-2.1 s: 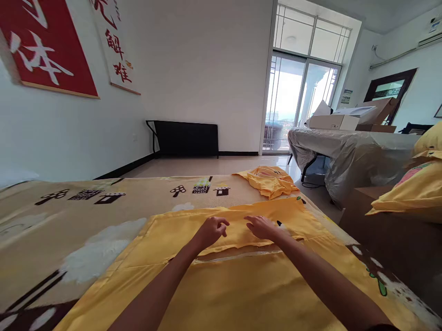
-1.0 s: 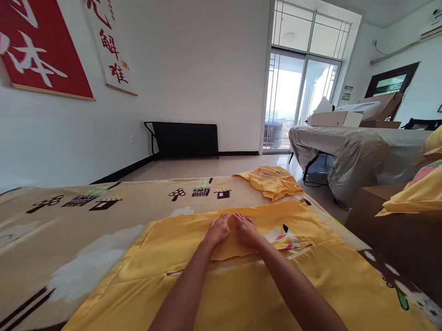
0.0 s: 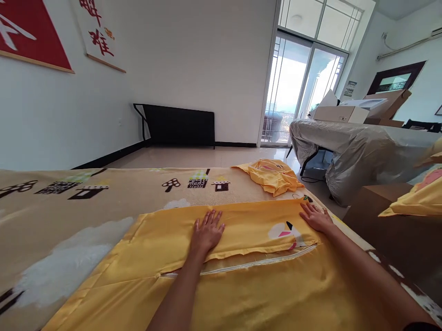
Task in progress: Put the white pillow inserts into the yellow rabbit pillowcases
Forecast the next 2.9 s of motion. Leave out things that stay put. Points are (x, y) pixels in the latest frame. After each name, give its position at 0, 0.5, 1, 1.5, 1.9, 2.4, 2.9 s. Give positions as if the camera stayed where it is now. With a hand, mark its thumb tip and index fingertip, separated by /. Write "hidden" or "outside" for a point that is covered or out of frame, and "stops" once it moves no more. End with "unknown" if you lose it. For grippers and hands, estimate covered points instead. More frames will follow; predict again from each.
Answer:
left hand: (222, 225)/(220, 213) (219, 226)/(219, 214) (214, 218)/(209, 209) (159, 225)/(156, 215) (216, 215)/(220, 204) (216, 217)/(216, 208) (187, 219)/(186, 208)
right hand: (301, 212)/(301, 203) (224, 225)/(220, 213) (263, 215)/(260, 206) (300, 208)/(304, 200) (267, 211)/(261, 203) (268, 215)/(265, 205) (288, 207)/(287, 197)

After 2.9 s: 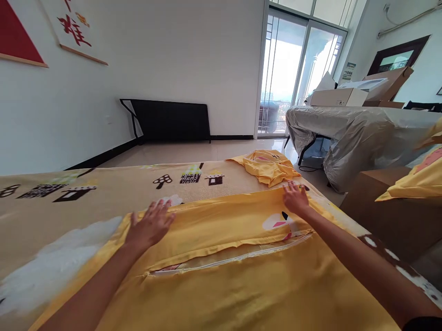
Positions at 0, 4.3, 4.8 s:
yellow rabbit pillowcase with zipper: (228, 264) (220, 281) (219, 275)
right hand: (282, 198)/(281, 187) outside/(277, 300) outside/(206, 313)

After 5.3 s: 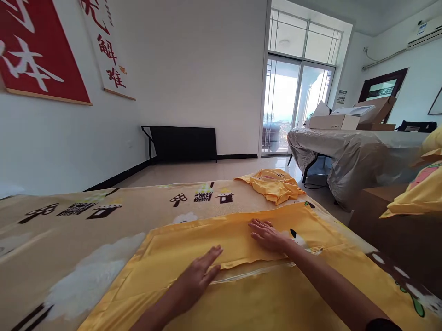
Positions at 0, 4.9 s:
yellow rabbit pillowcase with zipper: (238, 274) (123, 306)
left hand: (222, 274)/(229, 254) (161, 208)/(165, 188)
right hand: (250, 234)/(248, 225) (291, 105)/(273, 101)

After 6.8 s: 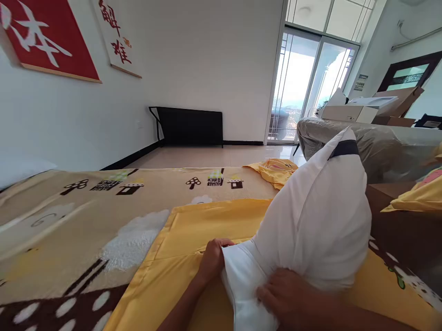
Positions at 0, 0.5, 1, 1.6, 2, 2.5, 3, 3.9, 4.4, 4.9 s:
white pillow insert: (307, 234) (310, 237) (295, 233) (290, 228) (288, 223) (286, 226) (288, 225) (292, 220) stops
left hand: (233, 252)/(236, 256) (235, 253)/(242, 249) (231, 270)/(229, 280) (245, 247)/(241, 240) (229, 234)/(228, 241) (225, 240)/(223, 223) (218, 227)/(217, 226) (243, 257)/(226, 212) (240, 247)/(231, 240) (230, 251)/(231, 250)
right hand: (270, 317)/(266, 303) (274, 319)/(270, 312) (275, 225)/(274, 231) (248, 228)/(238, 229) (256, 249)/(247, 219) (247, 238)/(239, 241) (238, 252)/(228, 220) (250, 233)/(264, 224) (256, 224)/(266, 218) (259, 224)/(271, 214)

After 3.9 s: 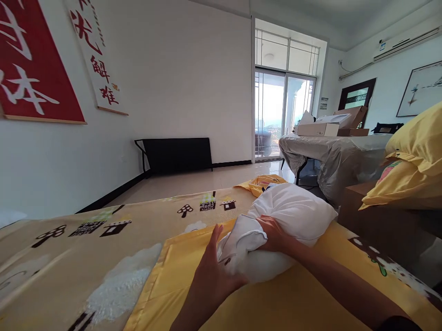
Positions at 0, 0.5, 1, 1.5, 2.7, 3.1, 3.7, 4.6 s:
yellow rabbit pillowcase with zipper: (190, 271) (190, 271) (190, 271) (190, 271) (190, 271) (190, 271) (257, 287) (293, 277)
white pillow insert: (280, 228) (281, 228) (279, 229) (278, 232) (281, 225) (310, 175) (304, 226) (321, 208)
left hand: (241, 270)/(222, 231) (238, 263)/(230, 258) (229, 266)/(230, 267) (225, 274)/(229, 271) (211, 246)/(217, 243) (252, 287)/(252, 267) (256, 288)/(260, 280) (279, 272)/(275, 276)
right hand: (246, 248)/(258, 237) (249, 238)/(259, 231) (252, 237)/(262, 226) (250, 248)/(257, 234) (264, 227)/(273, 224) (295, 165)/(304, 161) (266, 227)/(272, 221) (288, 198)/(297, 198)

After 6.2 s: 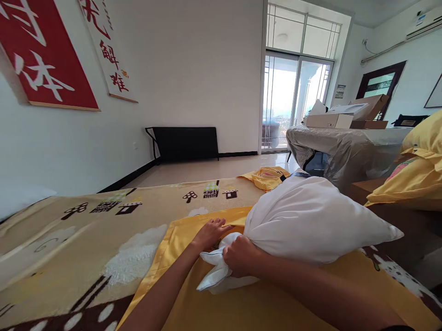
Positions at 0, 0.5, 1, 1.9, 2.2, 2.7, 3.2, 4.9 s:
yellow rabbit pillowcase with zipper: (245, 296) (247, 295) (250, 288) (272, 311) (283, 312) (279, 320) (271, 330) (258, 320)
white pillow insert: (304, 225) (295, 215) (294, 214) (310, 221) (308, 224) (306, 232) (308, 232) (303, 230)
left hand: (221, 233)/(233, 229) (201, 252)/(202, 243) (211, 231)/(212, 231) (222, 230)/(222, 230) (221, 220)/(222, 218) (221, 239)/(222, 228) (226, 245)/(226, 241) (227, 225)/(227, 220)
right hand: (229, 273)/(230, 260) (230, 264)/(223, 245) (225, 260)/(220, 245) (232, 245)/(230, 243) (226, 237)/(224, 225) (238, 268)/(223, 244) (251, 250)/(248, 241) (243, 236)/(239, 235)

